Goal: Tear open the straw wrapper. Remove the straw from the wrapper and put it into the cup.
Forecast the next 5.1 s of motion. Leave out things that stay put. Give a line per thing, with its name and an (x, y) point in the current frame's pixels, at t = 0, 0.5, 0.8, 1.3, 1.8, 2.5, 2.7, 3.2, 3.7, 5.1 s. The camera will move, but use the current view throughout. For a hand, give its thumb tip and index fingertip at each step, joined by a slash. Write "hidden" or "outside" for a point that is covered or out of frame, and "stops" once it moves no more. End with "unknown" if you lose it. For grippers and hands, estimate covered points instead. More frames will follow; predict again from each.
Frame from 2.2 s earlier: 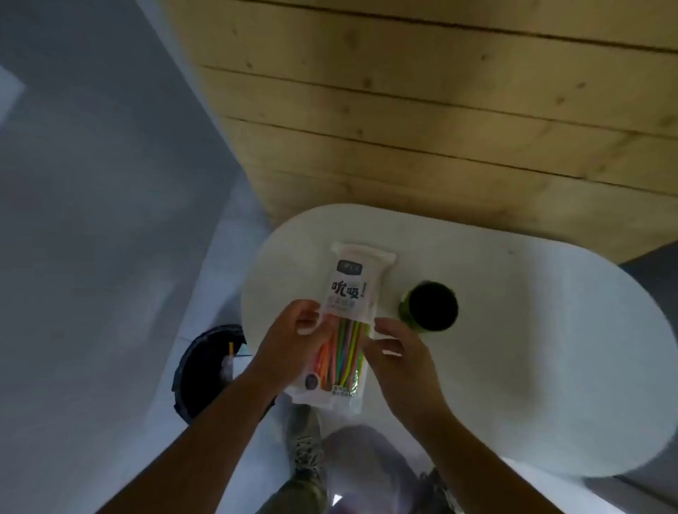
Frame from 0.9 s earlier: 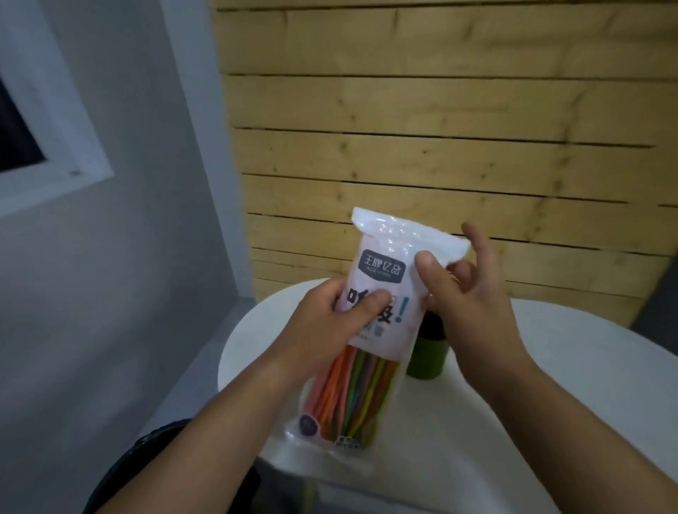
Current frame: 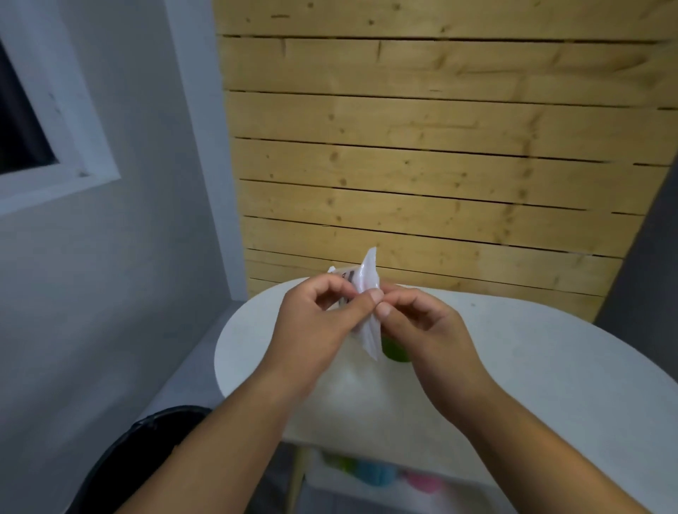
white plastic straw packet: (360, 299) (355, 303) (355, 306) (362, 301) (372, 301) (344, 294) (337, 275) (375, 227) (317, 266) (283, 285)
left hand: (377, 293)/(362, 303) (366, 296)/(366, 302) (361, 301)/(370, 302) (349, 290)/(358, 299) (363, 282)/(355, 288) (334, 263)/(363, 270) (362, 254)/(355, 254) (430, 262)/(398, 239) (364, 262)/(359, 253) (327, 269)/(319, 266)
right hand: (380, 309)/(372, 304) (373, 310)/(366, 308) (368, 307)/(361, 312) (398, 298)/(396, 304) (413, 284)/(401, 286) (428, 306)/(411, 303) (457, 284)/(425, 293) (450, 310)/(419, 297) (462, 262)/(445, 277) (438, 269)/(430, 278)

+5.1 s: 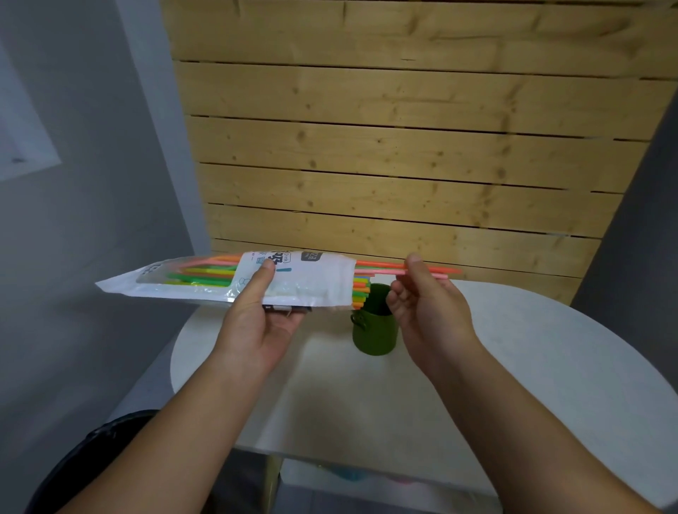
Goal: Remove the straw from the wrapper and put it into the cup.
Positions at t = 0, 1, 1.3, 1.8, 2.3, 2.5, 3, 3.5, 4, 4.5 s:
white plastic straw packet: (235, 280) (253, 282) (245, 280) (243, 292) (244, 292) (242, 292) (247, 293) (259, 283) (250, 283) (242, 281)
bunch of red, pink and green straws: (366, 268) (412, 270) (436, 259) (503, 265) (499, 260) (461, 262) (424, 267) (430, 270) stops
left hand: (284, 260)/(277, 257) (298, 262)/(290, 261) (290, 259)/(282, 260) (288, 272)/(283, 272) (290, 273)/(282, 273) (287, 273)/(282, 273) (292, 274)/(286, 273) (301, 266)/(299, 261) (295, 266)/(290, 262) (286, 262)/(281, 259)
right hand: (407, 257)/(399, 267) (400, 257)/(397, 263) (434, 249)/(426, 253) (509, 250)/(509, 255) (479, 243)/(481, 254) (440, 247)/(439, 257) (416, 270)/(427, 262) (397, 274)/(389, 287) (404, 278)/(398, 281) (405, 268)/(382, 287)

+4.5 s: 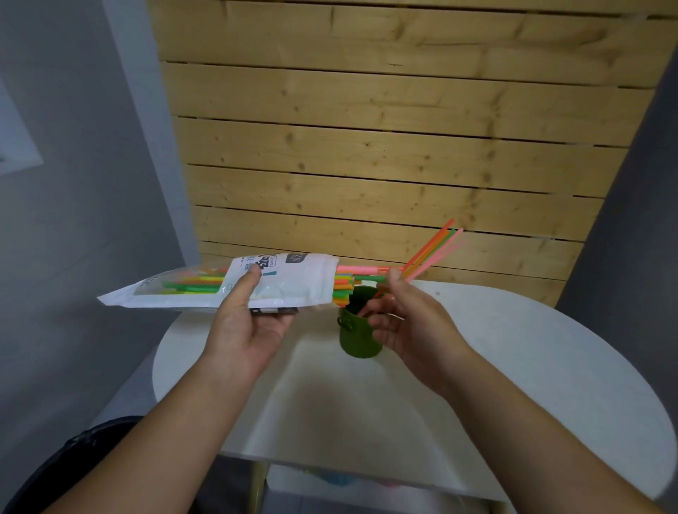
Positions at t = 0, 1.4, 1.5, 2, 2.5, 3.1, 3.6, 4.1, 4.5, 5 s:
bunch of pink, orange and green straws: (360, 273) (427, 260) (439, 260) (461, 275) (413, 275) stops
bunch of orange, blue and green straws: hidden hidden hidden hidden hidden hidden (356, 301) (359, 293) (362, 289) (355, 282)
left hand: (271, 264)/(266, 260) (261, 269)/(260, 269) (259, 269)/(259, 268) (264, 271)/(260, 270) (267, 274)/(263, 273) (274, 269)/(270, 265) (281, 272)/(277, 267) (282, 273)/(278, 268) (272, 274)/(267, 270) (268, 272)/(265, 268)
right hand: (388, 270)/(367, 289) (474, 244)/(466, 251) (486, 245)/(479, 254) (500, 248)/(491, 261) (419, 255)/(420, 262) (385, 279)/(375, 300) (369, 288)/(362, 293) (367, 293)/(365, 293) (387, 288)/(380, 288) (377, 281)/(363, 295)

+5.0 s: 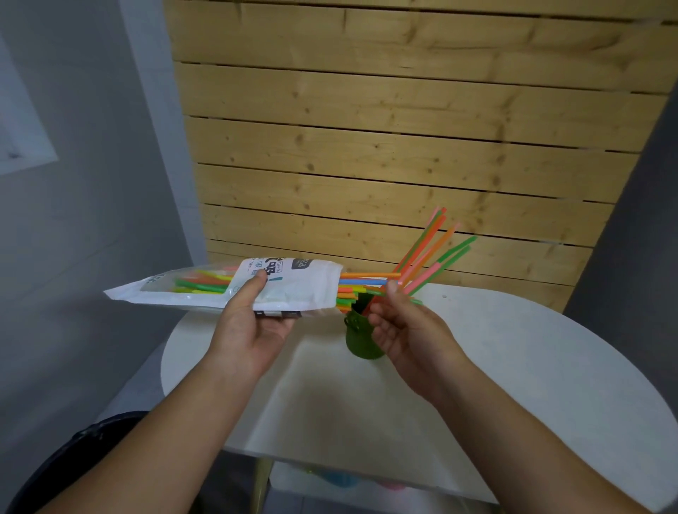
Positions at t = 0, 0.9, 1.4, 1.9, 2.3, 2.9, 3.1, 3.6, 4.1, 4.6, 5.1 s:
white plastic straw packet: (233, 286) (235, 293) (233, 296) (229, 295) (230, 296) (236, 296) (236, 295) (248, 287) (230, 290) (241, 292) (223, 294)
bunch of orange, blue and green straws: (368, 281) (420, 269) (468, 275) (465, 267) (461, 269) (419, 270) (430, 275) stops
bunch of yellow and pink straws: hidden hidden hidden hidden hidden hidden hidden (366, 309) (368, 294) (370, 296) (397, 280)
left hand: (278, 271)/(275, 266) (280, 277)/(278, 274) (279, 279)/(276, 278) (275, 278)/(273, 278) (277, 279)/(274, 280) (280, 281)/(277, 278) (282, 277)/(277, 274) (293, 274)/(291, 268) (275, 275)/(273, 269) (284, 277)/(280, 272) (270, 279)/(269, 275)
right hand: (386, 282)/(371, 296) (434, 246)/(415, 262) (504, 246)/(491, 260) (496, 231)/(483, 254) (492, 231)/(480, 252) (416, 262)/(426, 266) (425, 280)/(438, 283) (367, 301)/(363, 300) (402, 290)/(396, 300) (382, 279)/(362, 286) (443, 261)/(422, 269)

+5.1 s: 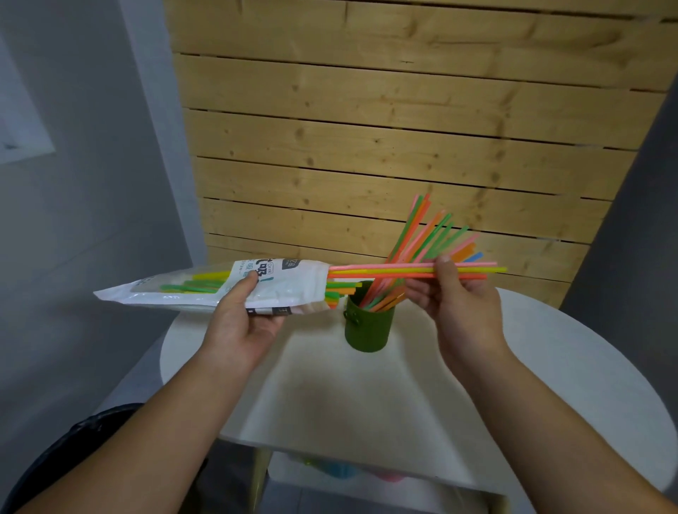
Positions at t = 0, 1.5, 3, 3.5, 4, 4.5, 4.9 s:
white plastic straw packet: (222, 286) (234, 287) (240, 289) (234, 292) (229, 293) stops
bunch of yellow and pink straws: (397, 271) (420, 258) stops
bunch of orange, yellow and green straws: hidden hidden (366, 288) (381, 282) (381, 283) (383, 284) (387, 282)
left hand: (270, 272)/(268, 268) (281, 273)/(278, 268) (287, 277)/(284, 272) (280, 278)/(280, 273) (275, 279)/(274, 274) stops
right hand: (443, 254)/(421, 263) (415, 283)/(418, 302) (381, 269)/(372, 259) (412, 259)/(391, 265) (410, 260)/(394, 265) (409, 262)/(399, 267) (417, 258)/(406, 262)

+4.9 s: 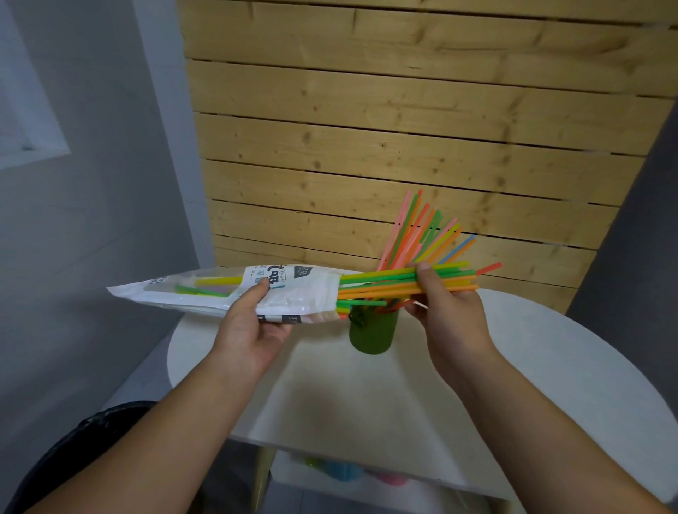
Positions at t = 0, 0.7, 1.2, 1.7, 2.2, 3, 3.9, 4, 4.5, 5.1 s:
white plastic straw packet: (234, 293) (220, 293) (215, 295) (201, 299) (204, 293) (212, 282) (219, 290) (213, 290) (224, 293) (236, 287)
bunch of orange, yellow and green straws: (392, 284) (425, 278) (461, 281) (503, 289) (444, 281) (425, 267) stops
pair of yellow and green straws: hidden hidden hidden (303, 280) (308, 278) (324, 283) (405, 277) (440, 271) (459, 267) (428, 277)
left hand: (279, 279)/(278, 275) (265, 280)/(265, 274) (257, 281)/(256, 274) (243, 279)/(243, 274) (247, 277)/(247, 271) (258, 269)/(257, 261) (266, 278)/(264, 269) (260, 277)/(259, 270) (271, 280)/(269, 274) (283, 277)/(280, 271)
right hand: (422, 260)/(411, 265) (475, 258)/(464, 262) (518, 266)/(515, 268) (560, 275)/(548, 277) (470, 248)/(457, 270) (425, 312)/(417, 317) (442, 260)/(425, 274) (475, 247)/(456, 264) (472, 239)/(461, 261) (417, 278)/(427, 288)

